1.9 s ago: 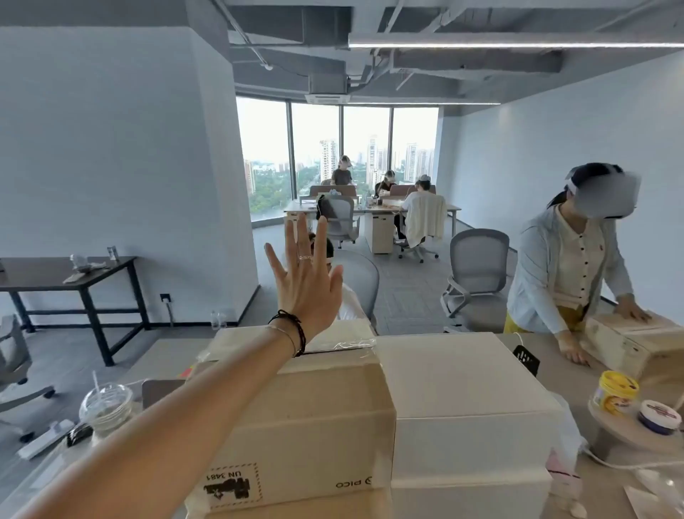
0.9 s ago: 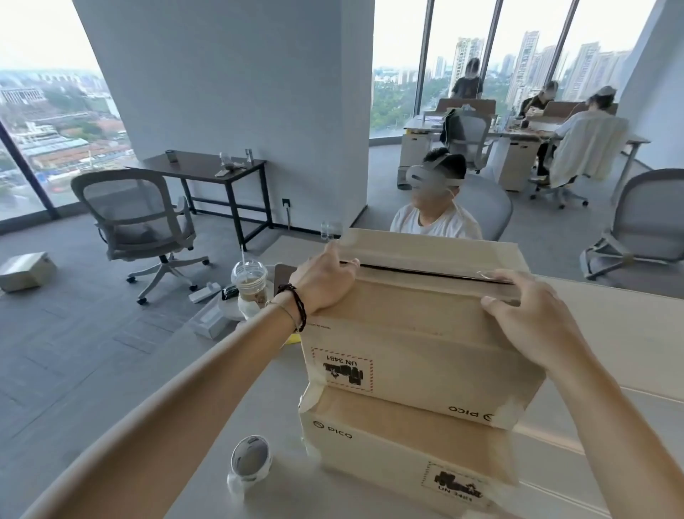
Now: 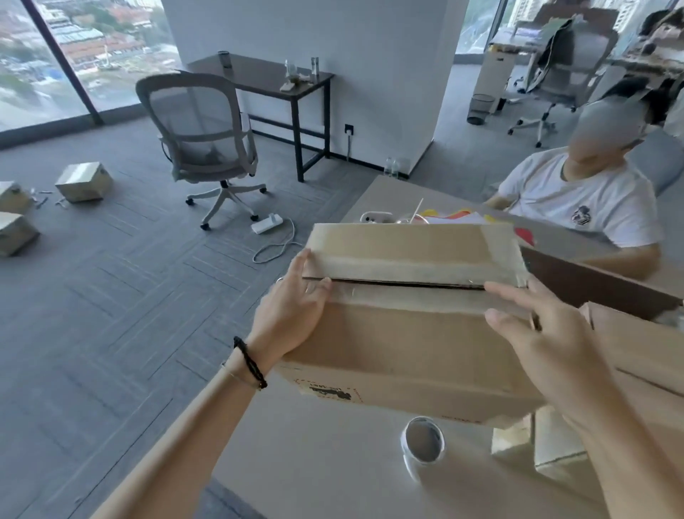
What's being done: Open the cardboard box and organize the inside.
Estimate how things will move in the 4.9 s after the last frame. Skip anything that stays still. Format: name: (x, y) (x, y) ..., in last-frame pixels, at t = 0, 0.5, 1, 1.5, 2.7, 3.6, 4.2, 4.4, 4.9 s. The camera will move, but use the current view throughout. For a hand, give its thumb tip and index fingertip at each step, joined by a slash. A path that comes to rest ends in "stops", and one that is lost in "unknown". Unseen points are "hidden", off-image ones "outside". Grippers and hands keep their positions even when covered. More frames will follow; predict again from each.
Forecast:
brown cardboard box: (406, 321) (330, 384) (380, 387) (373, 391) (364, 404) (352, 402) (350, 390) (351, 390) (352, 377)
left hand: (324, 278)/(308, 245) (279, 358)/(267, 328) (329, 361)/(317, 330) (332, 368)/(341, 371) (327, 460)/(347, 443) (290, 385)/(281, 376) (265, 380)/(264, 394) (270, 381)/(268, 396) (295, 384)/(288, 350)
right hand: (486, 311)/(478, 277) (382, 395)/(382, 364) (431, 414)/(431, 377) (434, 441)/(422, 430) (402, 358)/(409, 329) (382, 388)/(386, 394) (435, 410)/(444, 416) (416, 421)/(421, 412) (425, 417)/(450, 384)

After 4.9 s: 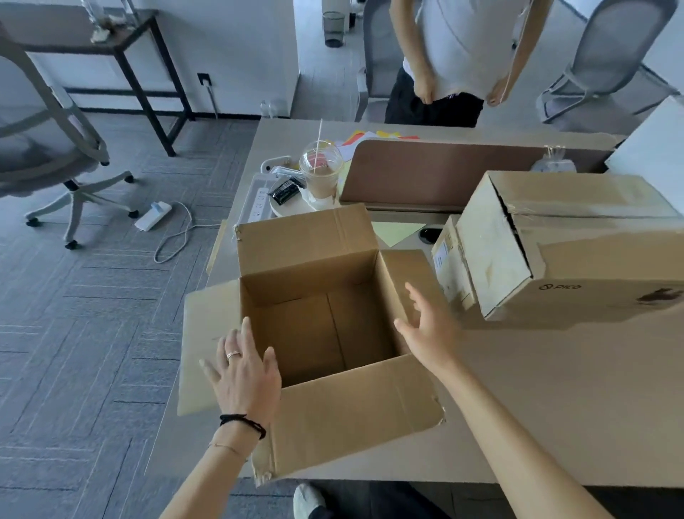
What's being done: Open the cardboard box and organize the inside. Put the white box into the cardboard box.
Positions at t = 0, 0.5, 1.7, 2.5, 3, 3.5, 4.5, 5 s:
white box: (657, 155) (657, 155) outside (662, 117) (390, 220) (315, 304) (313, 317) (319, 318)
left hand: (268, 349)/(245, 322) (533, 222)/(534, 195) outside (594, 79)/(581, 70) (281, 202)/(286, 169) (242, 303)/(245, 276) (219, 344)/(197, 327) (269, 323)/(255, 306)
right hand: (397, 320)/(406, 285) (559, 223)/(563, 176) outside outside (460, 159)/(458, 149) (376, 267)/(373, 250) (362, 310)/(372, 277) (365, 311)/(364, 296)

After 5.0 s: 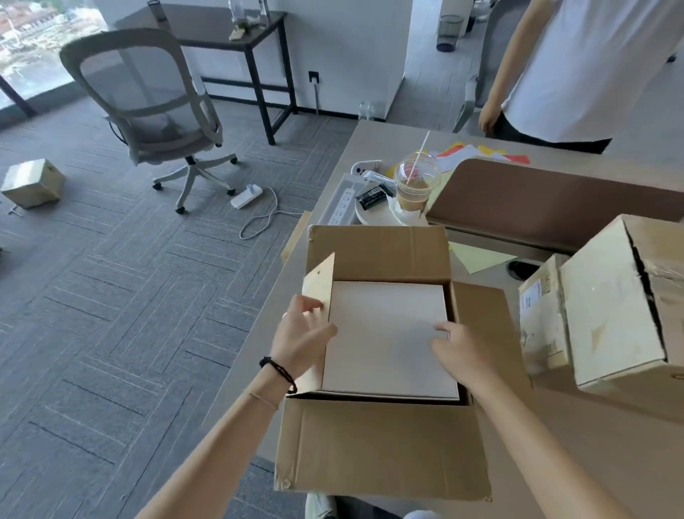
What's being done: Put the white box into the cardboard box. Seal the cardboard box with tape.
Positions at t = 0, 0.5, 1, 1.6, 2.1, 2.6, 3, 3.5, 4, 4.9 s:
brown cardboard box: (385, 358) (391, 357) (379, 358) (376, 336) (376, 344) (381, 342) stops
roll of clear tape: (516, 381) (516, 381) (516, 381) (516, 381) (516, 381) (505, 383) (501, 373) (467, 342) (409, 318) (371, 336)
small white oval cutter: (506, 413) (506, 413) (506, 413) (506, 413) (506, 413) (506, 413) (499, 390) (454, 353) (396, 306) (332, 305)
left hand: (336, 329)/(326, 308) (363, 348)/(349, 326) (347, 342)/(342, 323) (303, 277)/(304, 280) (306, 264)/(315, 278) (376, 332)/(365, 329) (370, 336)/(379, 329) (449, 320)/(452, 312) (402, 303)/(401, 301) (347, 316)/(334, 305)
right hand: (434, 340)/(435, 323) (537, 326)/(532, 307) (497, 415)/(433, 364) (447, 378)/(469, 341) (450, 377)/(461, 350) (503, 400)/(494, 371) (506, 374)/(495, 357) (482, 302)/(453, 311) (391, 311)/(385, 297) (352, 324)/(349, 323)

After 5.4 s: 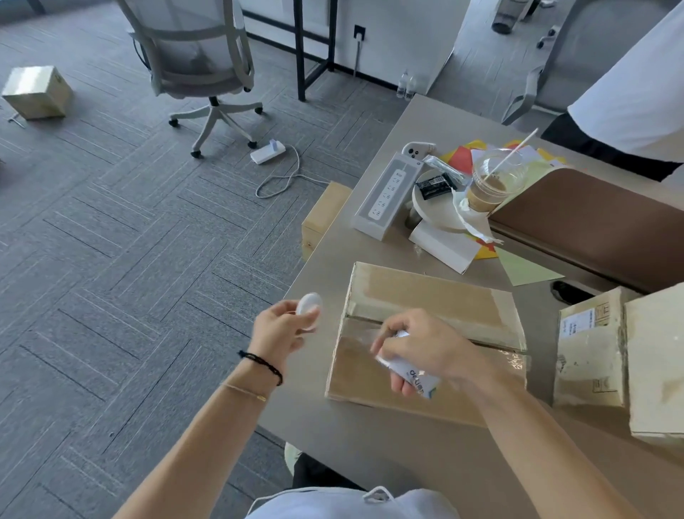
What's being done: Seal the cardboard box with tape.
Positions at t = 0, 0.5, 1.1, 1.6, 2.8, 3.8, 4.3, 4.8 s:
roll of clear tape: (409, 369) (415, 357) (457, 366) (467, 339) (472, 338) (434, 331) (448, 330) (485, 340)
small white oval cutter: (308, 310) (318, 365) stops
left hand: (321, 316)/(313, 311) (314, 360)/(316, 365) (435, 335)/(439, 323) (418, 319)/(418, 326) (338, 296)/(333, 301) (345, 320)/(328, 335) (350, 290)/(354, 291) (349, 291)/(351, 292)
right hand: (389, 352)/(382, 355) (407, 308)/(396, 340) (434, 298)/(404, 336) (468, 320)/(470, 352) (448, 317)/(454, 331) (415, 312)/(446, 331) (449, 314)/(475, 337) (458, 316)/(503, 332)

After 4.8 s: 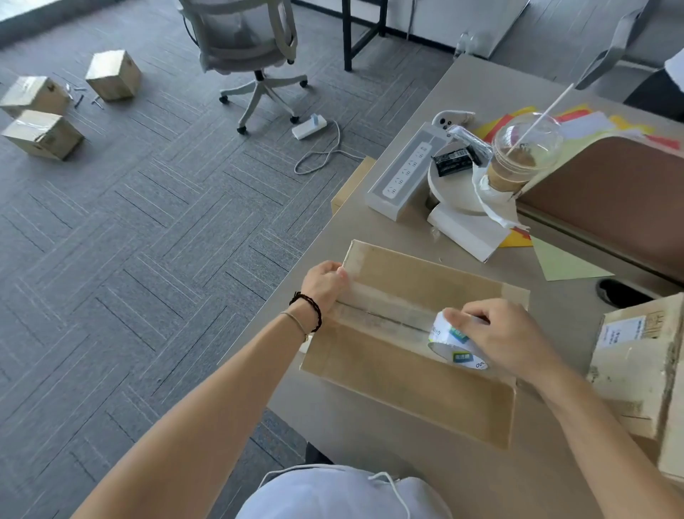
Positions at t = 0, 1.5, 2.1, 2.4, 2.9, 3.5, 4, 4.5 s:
roll of clear tape: (458, 339) (537, 365) (548, 367) (566, 377) (569, 376) (527, 366) (529, 350) (537, 381)
left hand: (341, 272)/(345, 274) (359, 265)/(350, 243) (394, 282)/(398, 254) (418, 287)/(402, 254) (446, 293)/(430, 258) (445, 293)/(434, 260) (446, 293)/(434, 258) (284, 302)/(295, 282)
right hand: (441, 308)/(491, 332) (510, 340)/(547, 367) (547, 346)/(575, 376) (542, 353)/(565, 379) (572, 363)/(559, 371) (527, 363)/(525, 369) (531, 357)/(525, 341) (398, 332)/(384, 323)

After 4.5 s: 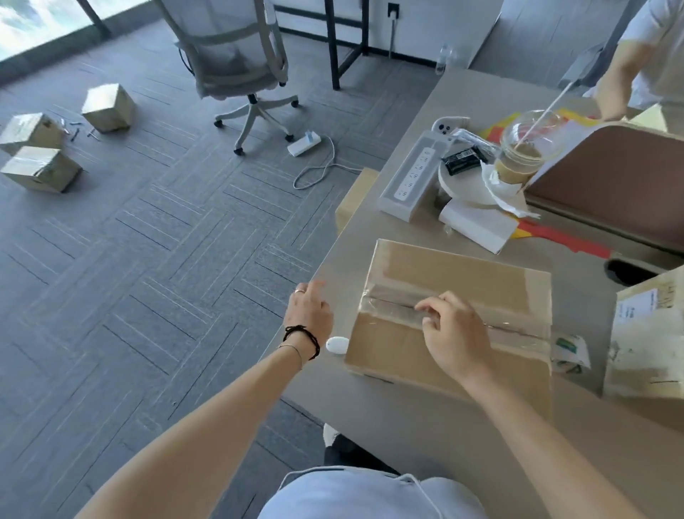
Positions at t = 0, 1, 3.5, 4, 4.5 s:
roll of clear tape: (570, 353) (570, 353) hidden (632, 332) (606, 329)
small white oval cutter: (338, 345) (415, 291) hidden (592, 365) (582, 355)
left hand: (317, 304)/(324, 285) (419, 282)/(423, 283) unknown
right hand: (433, 321)/(418, 314) (422, 295)/(421, 308) (556, 373)/(568, 381) (607, 343)/(569, 351) (576, 348)/(567, 353)

